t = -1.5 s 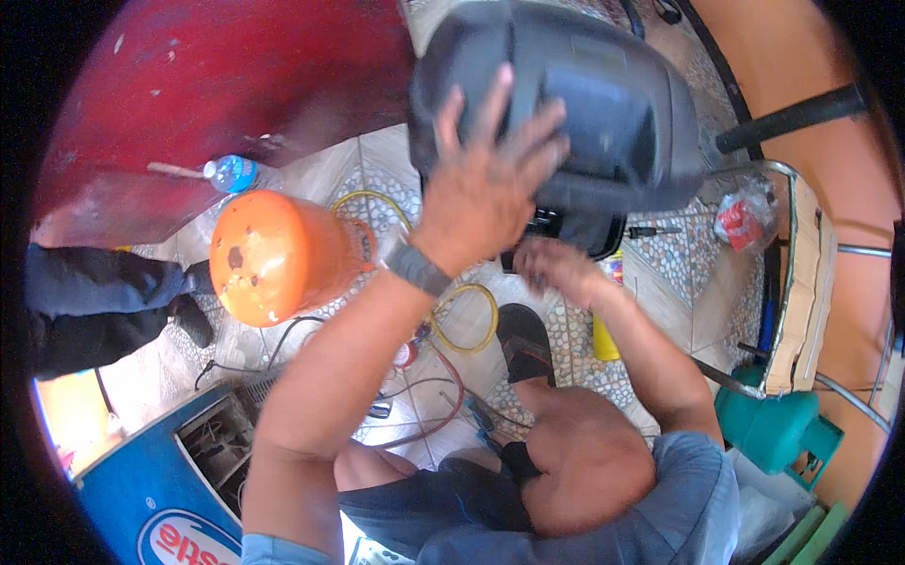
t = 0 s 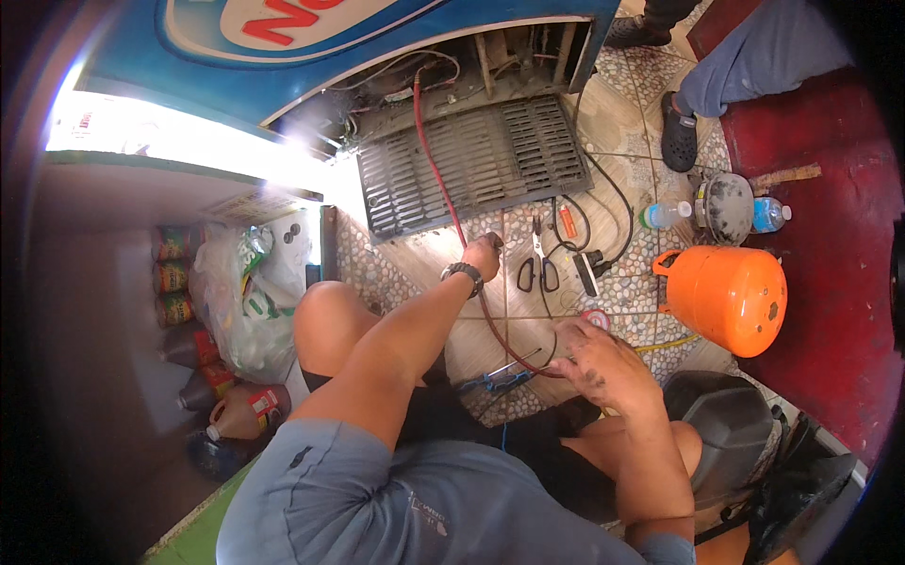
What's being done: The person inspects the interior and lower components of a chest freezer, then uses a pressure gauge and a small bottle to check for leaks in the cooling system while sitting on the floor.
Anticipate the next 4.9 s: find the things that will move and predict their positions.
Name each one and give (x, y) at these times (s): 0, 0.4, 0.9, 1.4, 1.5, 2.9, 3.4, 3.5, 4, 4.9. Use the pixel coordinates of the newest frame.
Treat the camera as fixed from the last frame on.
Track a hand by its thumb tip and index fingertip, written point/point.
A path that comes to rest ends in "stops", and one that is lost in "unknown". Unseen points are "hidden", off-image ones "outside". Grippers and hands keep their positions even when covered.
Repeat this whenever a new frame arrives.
left hand: (497, 250)/(498, 243) (496, 260)/(503, 247) (550, 290)/(563, 273) (554, 290)/(566, 279) (553, 289)/(565, 279) (574, 272)/(574, 266) (567, 273)/(569, 266) (567, 275)/(570, 269) (565, 286)/(564, 278) (542, 298)/(556, 285)
right hand: (561, 357)/(563, 321) (567, 361)/(569, 323) (582, 364)/(586, 328) (585, 353)/(589, 322) (584, 352)/(589, 321) (591, 339)/(592, 311) (587, 337)/(587, 310) (587, 337)/(585, 310) (592, 339)/(592, 314) (586, 351)/(584, 321)

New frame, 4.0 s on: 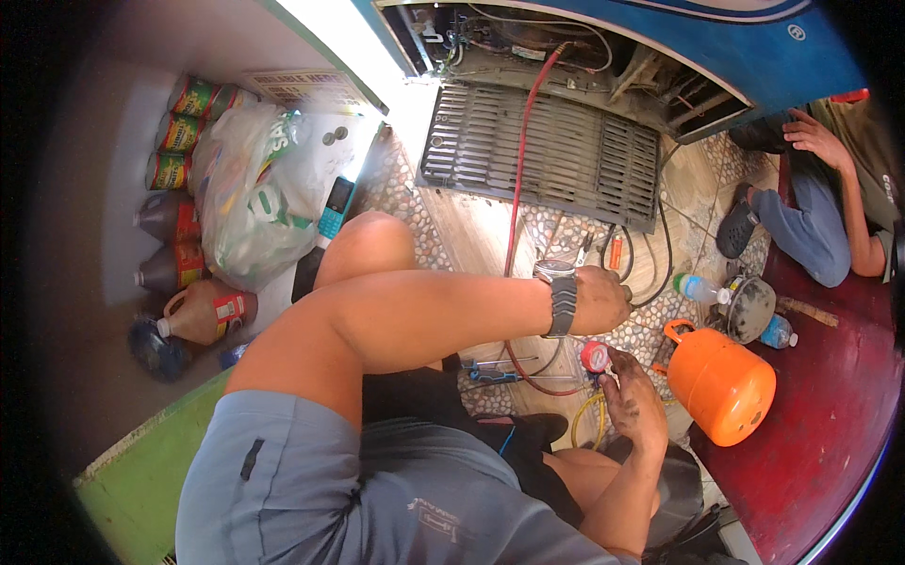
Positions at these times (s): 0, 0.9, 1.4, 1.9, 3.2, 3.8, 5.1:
left hand: (605, 318)/(604, 309) (578, 319)/(593, 312) (576, 323)/(590, 317) (575, 323)/(591, 316) (552, 351)/(576, 341) (560, 345)/(584, 338) (574, 327)/(582, 320)
right hand: (607, 377)/(613, 352) (601, 386)/(608, 358) (603, 393)/(609, 363) (603, 396)/(608, 366) (603, 422)/(611, 389) (598, 413)/(602, 380) (596, 398)/(599, 368)

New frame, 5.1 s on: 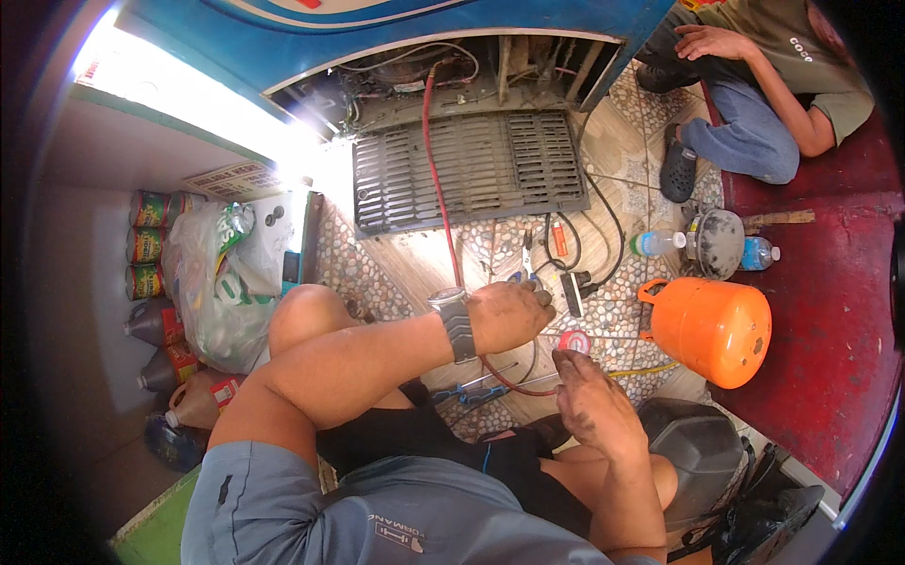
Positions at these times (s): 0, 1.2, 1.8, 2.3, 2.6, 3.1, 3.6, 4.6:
left hand: (529, 322)/(538, 313) (525, 323)/(536, 311) (538, 326)/(541, 317) (540, 321)/(538, 315) (536, 324)/(540, 315) (530, 322)/(543, 309) (548, 280)/(554, 265) (557, 199)/(557, 208)

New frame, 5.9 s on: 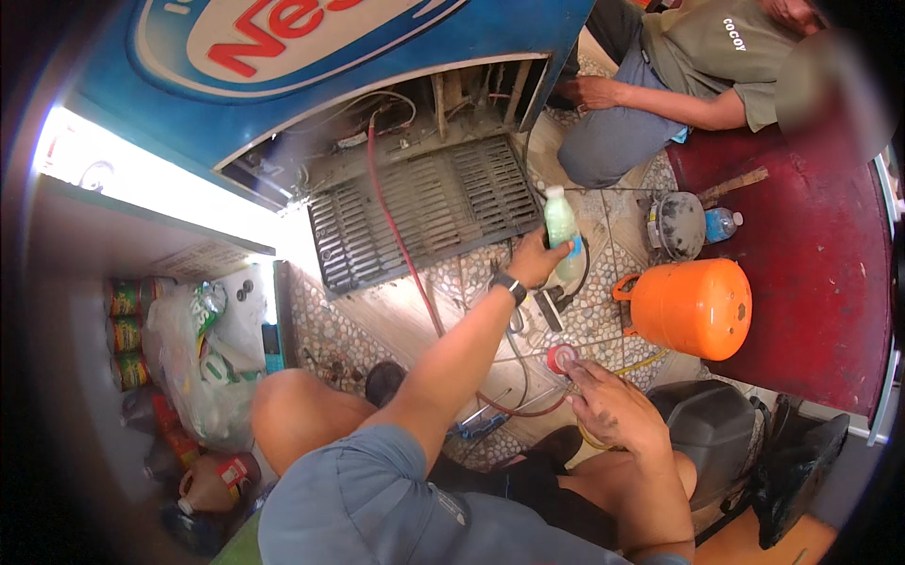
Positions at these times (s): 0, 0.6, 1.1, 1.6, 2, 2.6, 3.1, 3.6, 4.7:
small plastic bottle of green soapy liquid: (563, 232) (540, 208) (516, 202) (484, 182) (464, 168) (468, 170) (464, 163) (469, 161) (439, 164)
left hand: (578, 242)/(565, 232) (547, 221)/(539, 214) (544, 229)/(531, 220) (495, 187)/(481, 184) (470, 169)/(456, 168) (471, 171)/(458, 171) (467, 165)/(457, 165) (471, 163)/(464, 161) (450, 168)/(438, 164)

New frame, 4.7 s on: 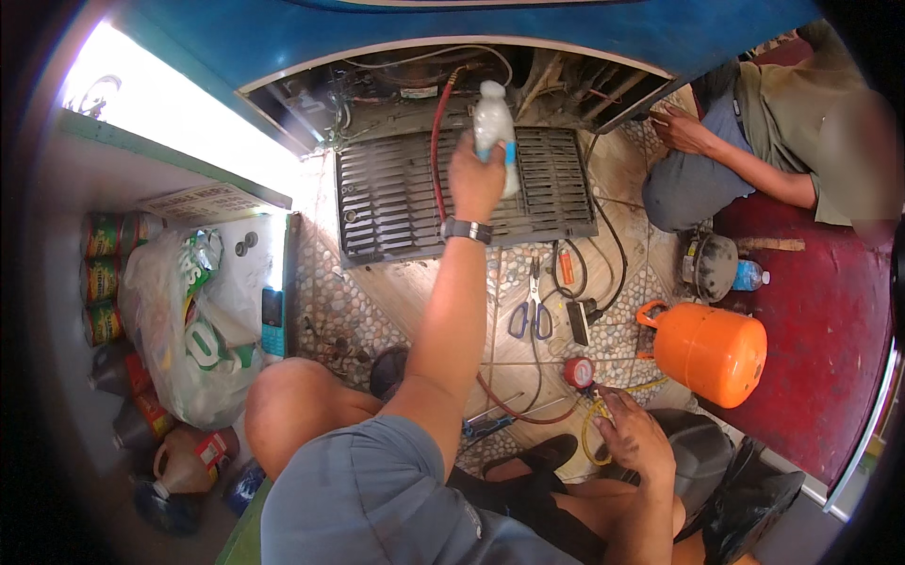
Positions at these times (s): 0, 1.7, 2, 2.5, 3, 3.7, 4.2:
small plastic bottle of green soapy liquid: (495, 137) (561, 232) (514, 224) (588, 161) (591, 133) (588, 214) (601, 171)
left hand: (507, 145)/(491, 136) (672, 256)/(665, 244) (675, 245)/(666, 235) (681, 231)/(674, 220) (672, 210)/(662, 200) (671, 224)/(663, 212) (681, 233)/(674, 223)
right hand: (603, 421)/(609, 387) (505, 254)/(527, 222) (509, 226)/(524, 198) (569, 157)/(607, 130) (575, 134)/(621, 105) (557, 211)/(579, 201) (586, 162)/(609, 159)

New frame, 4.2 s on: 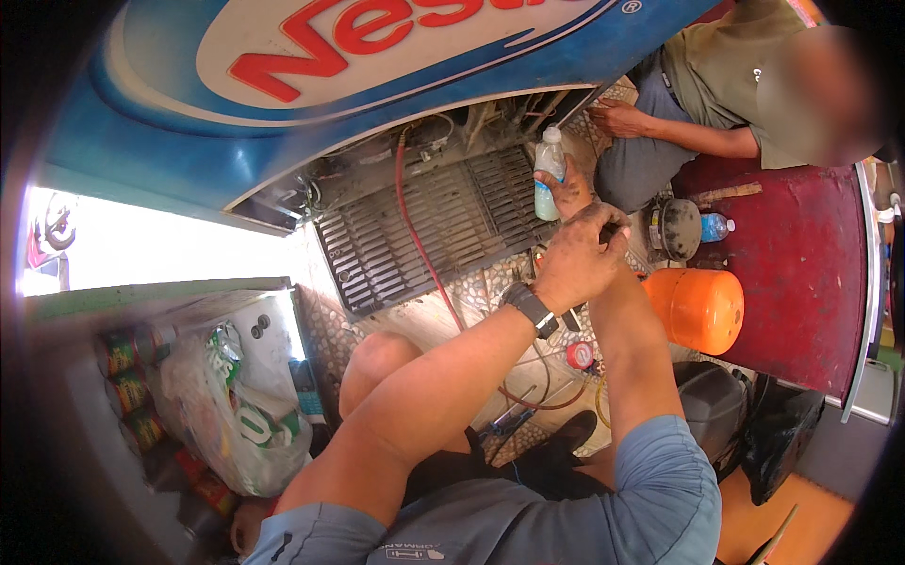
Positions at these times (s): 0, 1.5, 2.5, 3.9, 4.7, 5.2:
small plastic bottle of green soapy liquid: (549, 174) (542, 157) (534, 156) (581, 142) stops
right hand: (533, 171)/(554, 160) (535, 148)/(546, 144) (529, 148)/(538, 146) (568, 132)/(581, 119) (565, 133)/(578, 118) (572, 133)/(585, 121)

